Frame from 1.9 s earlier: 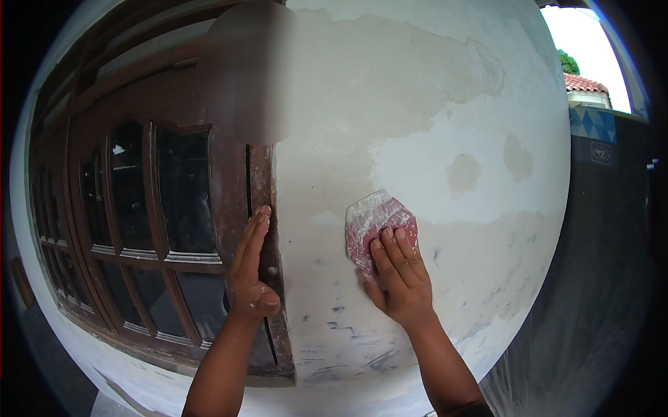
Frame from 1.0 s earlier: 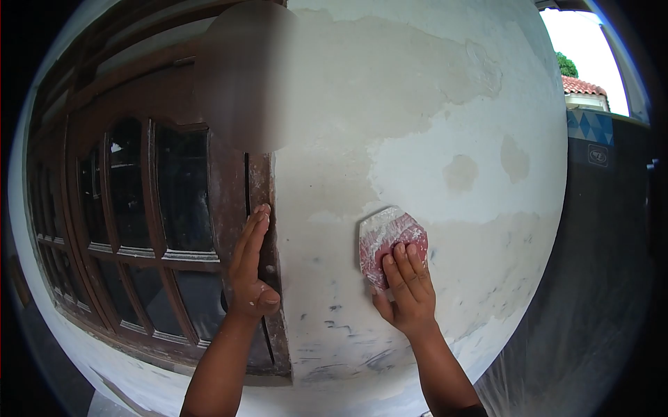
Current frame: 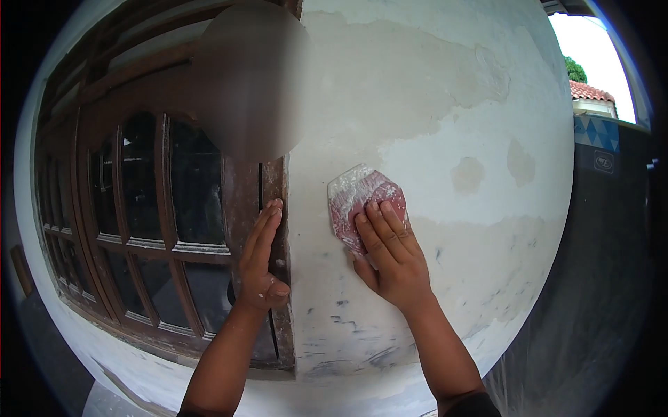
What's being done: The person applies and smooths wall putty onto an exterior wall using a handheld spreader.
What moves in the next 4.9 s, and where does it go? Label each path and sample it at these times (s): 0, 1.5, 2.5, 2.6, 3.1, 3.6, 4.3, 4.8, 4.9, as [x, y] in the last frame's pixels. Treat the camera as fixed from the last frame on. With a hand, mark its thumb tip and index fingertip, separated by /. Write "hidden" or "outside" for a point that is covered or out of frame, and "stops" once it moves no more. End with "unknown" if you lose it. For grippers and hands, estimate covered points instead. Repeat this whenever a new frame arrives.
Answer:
red plastic putty spreader: [366, 206] [385, 229] [440, 319] [450, 334] [483, 393] outside outside stops
left hand: [288, 293]/[275, 209] [287, 293]/[275, 209] [269, 314]/[264, 228] [272, 366]/[277, 280] outside/[391, 410] outside outside stops
right hand: [358, 252]/[360, 218] [368, 271]/[375, 238] [430, 354]/[443, 326] [462, 361]/[457, 339] [491, 402]/[490, 395] outside outside stops

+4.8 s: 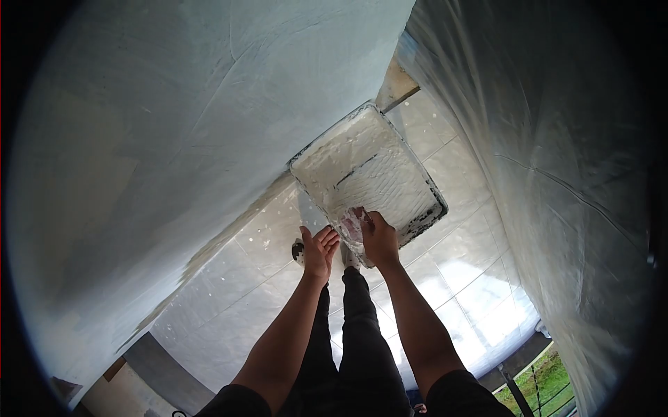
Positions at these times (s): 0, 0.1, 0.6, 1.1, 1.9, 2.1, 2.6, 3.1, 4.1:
red plastic putty spreader: [353, 225] [354, 224] [364, 219] [349, 216] [370, 226] [369, 234] [360, 218] [385, 229] hidden
left hand: [299, 227]/[330, 228] [299, 228]/[331, 227] [297, 228]/[330, 228] [296, 227]/[331, 228] [295, 228]/[331, 228] [294, 227]/[331, 228] [294, 227]/[330, 227] [265, 242]/[306, 232] unknown
right hand: [365, 223]/[367, 218] [364, 222]/[366, 217] [371, 217]/[374, 212] [359, 212]/[361, 207] [380, 220]/[382, 218] [379, 228]/[381, 226] [372, 215]/[372, 217] [401, 243]/[392, 221] unknown

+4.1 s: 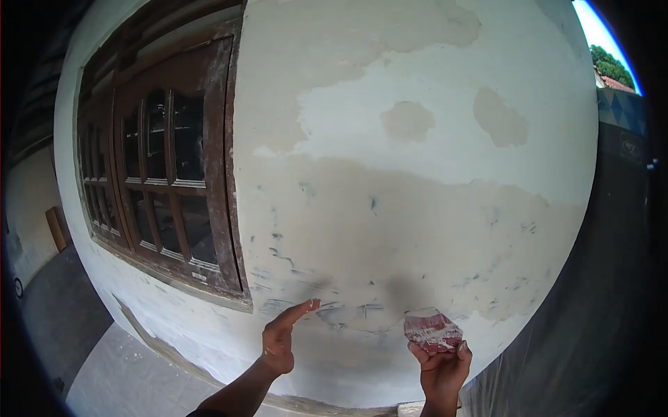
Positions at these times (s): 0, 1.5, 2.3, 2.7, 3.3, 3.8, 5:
red plastic putty spreader: [432, 332] [283, 160] [279, 160] [283, 158] [305, 163] [285, 158] [306, 172]
right hand: [466, 344]/[445, 326] [287, 198]/[279, 167] [285, 196]/[277, 166] [290, 193]/[280, 165] [305, 199]/[298, 169] [287, 194]/[282, 163] [303, 205]/[297, 179]

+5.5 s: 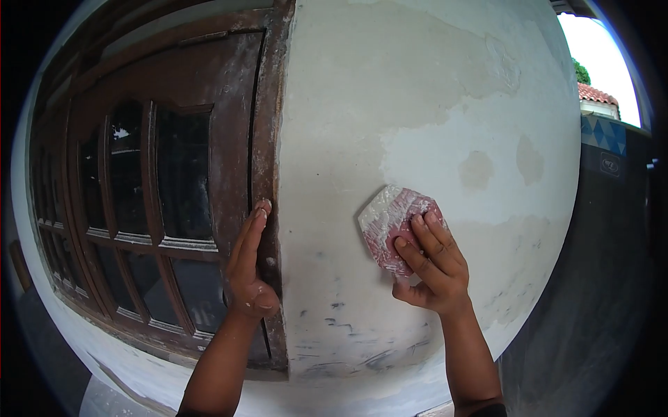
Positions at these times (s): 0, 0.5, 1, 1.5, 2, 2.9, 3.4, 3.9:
red plastic putty spreader: [400, 228] [384, 224] [392, 227] [401, 230] [369, 226] [352, 214] [378, 224] [392, 242]
right hand: [394, 269]/[391, 242] [384, 265]/[379, 239] [385, 269]/[381, 243] [387, 273]/[389, 244] [371, 270]/[366, 243] [359, 263]/[350, 234] [378, 270]/[372, 243] [381, 279]/[382, 252]

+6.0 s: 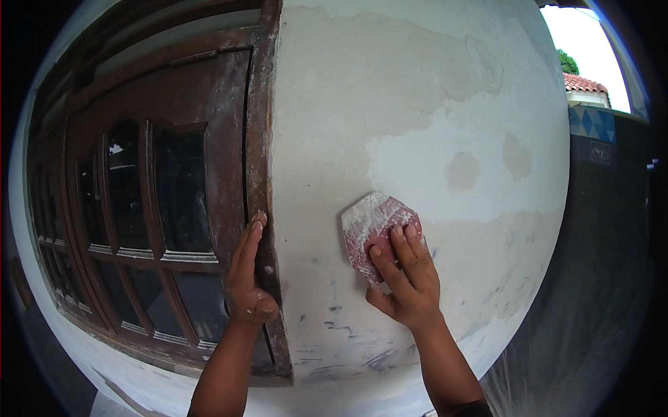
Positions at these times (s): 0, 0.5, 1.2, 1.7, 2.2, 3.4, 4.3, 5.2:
red plastic putty spreader: [380, 235] [365, 220] [369, 243] [384, 243] [381, 234] [377, 250] [402, 269] [478, 378]
right hand: [373, 275]/[373, 247] [363, 265]/[361, 234] [359, 282]/[354, 256] [372, 283]/[369, 257] [371, 279]/[375, 248] [369, 286]/[366, 260] [390, 307]/[400, 279] [490, 383]/[485, 379]

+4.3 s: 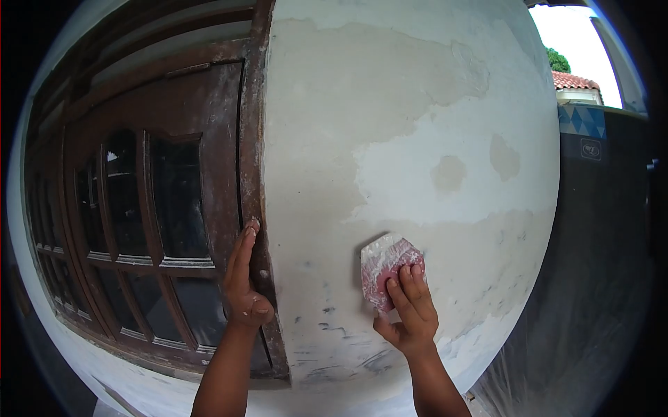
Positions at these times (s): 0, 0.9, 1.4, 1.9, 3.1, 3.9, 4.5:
red plastic putty spreader: [391, 270] [475, 376] outside outside outside outside outside
left hand: [263, 309]/[249, 228] [421, 407]/[424, 388] outside outside stops
right hand: [381, 307]/[390, 280] [487, 381]/[482, 377] outside outside outside outside outside

